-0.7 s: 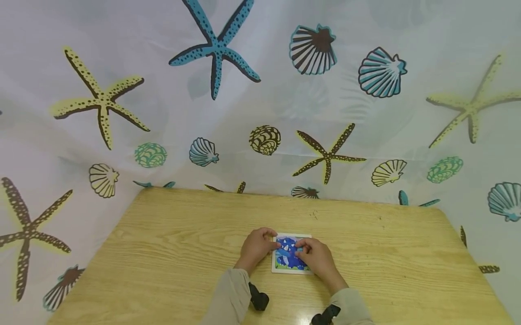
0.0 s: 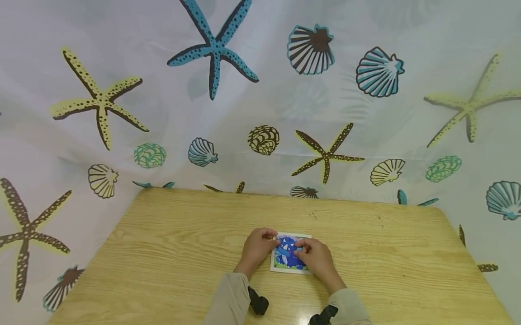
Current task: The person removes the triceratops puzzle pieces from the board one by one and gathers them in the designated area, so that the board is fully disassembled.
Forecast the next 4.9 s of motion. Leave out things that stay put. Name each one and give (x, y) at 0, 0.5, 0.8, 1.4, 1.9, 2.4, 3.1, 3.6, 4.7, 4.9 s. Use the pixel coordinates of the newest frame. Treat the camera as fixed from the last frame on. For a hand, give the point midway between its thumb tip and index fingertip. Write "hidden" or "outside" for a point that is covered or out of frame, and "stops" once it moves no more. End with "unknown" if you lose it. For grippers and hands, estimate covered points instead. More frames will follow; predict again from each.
blue and lilac corner puzzle piece: (282, 241) (281, 241) (281, 240) (269, 235) (238, 236) (233, 240) stops
left hand: (263, 231) (263, 231) (263, 228) (251, 223) (224, 225) (220, 228) (219, 227) (223, 228) (264, 231) (270, 234)

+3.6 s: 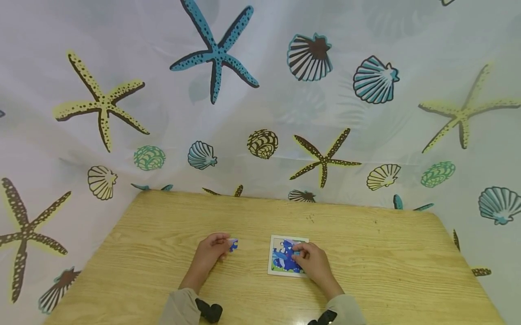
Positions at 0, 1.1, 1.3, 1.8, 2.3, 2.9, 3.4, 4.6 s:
left hand: (221, 231) (262, 234) (268, 237) (270, 238) (269, 239) (269, 239) (269, 238) (266, 234)

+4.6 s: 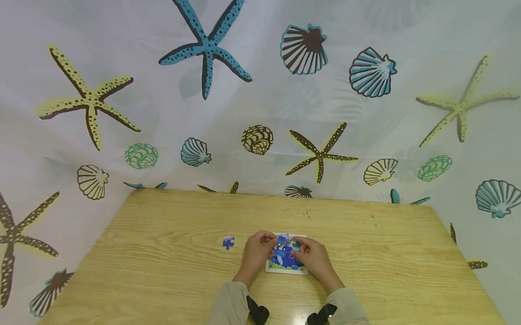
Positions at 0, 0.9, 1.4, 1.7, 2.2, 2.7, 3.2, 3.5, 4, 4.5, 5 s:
blue puzzle piece with pale edge: (282, 240) (252, 238) (249, 240) stops
left hand: (262, 231) (235, 228) (232, 230) (231, 229) (244, 229) (268, 230) (277, 231) stops

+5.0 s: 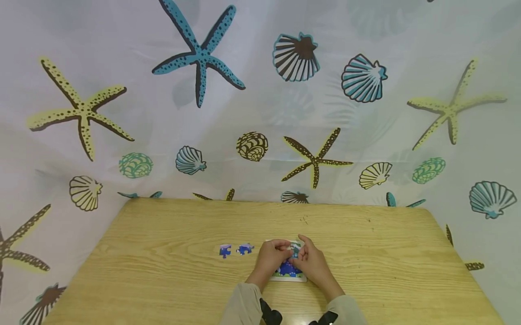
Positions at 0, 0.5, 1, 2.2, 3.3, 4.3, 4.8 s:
teal landscape corner puzzle piece: (295, 249) (296, 248) (295, 245) (239, 259) (224, 269) stops
left hand: (276, 239) (276, 239) (274, 235) (225, 248) (209, 257) (254, 246) (261, 247)

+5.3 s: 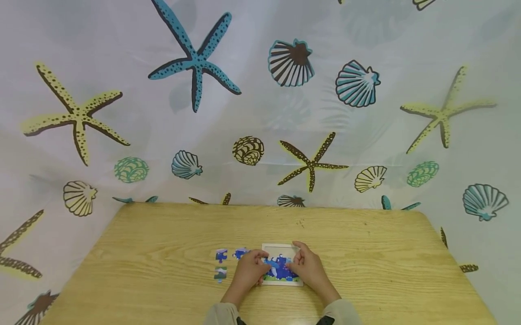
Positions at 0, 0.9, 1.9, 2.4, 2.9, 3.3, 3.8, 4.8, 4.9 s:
light blue puzzle piece: (272, 265) (270, 263) (270, 264) (245, 269) (241, 272) stops
left hand: (256, 251) (256, 252) (253, 247) (233, 251) (228, 256) (229, 255) (240, 253) (267, 252) (267, 252)

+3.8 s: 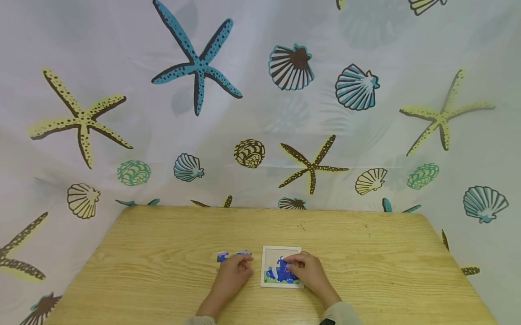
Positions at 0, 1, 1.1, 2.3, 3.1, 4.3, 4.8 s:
dark blue puzzle piece: (282, 265) (282, 265) (282, 265) (283, 264) (284, 263) (245, 274) (224, 295)
left hand: (241, 255) (268, 254) (268, 254) (267, 253) (266, 251) (232, 258) (213, 277)

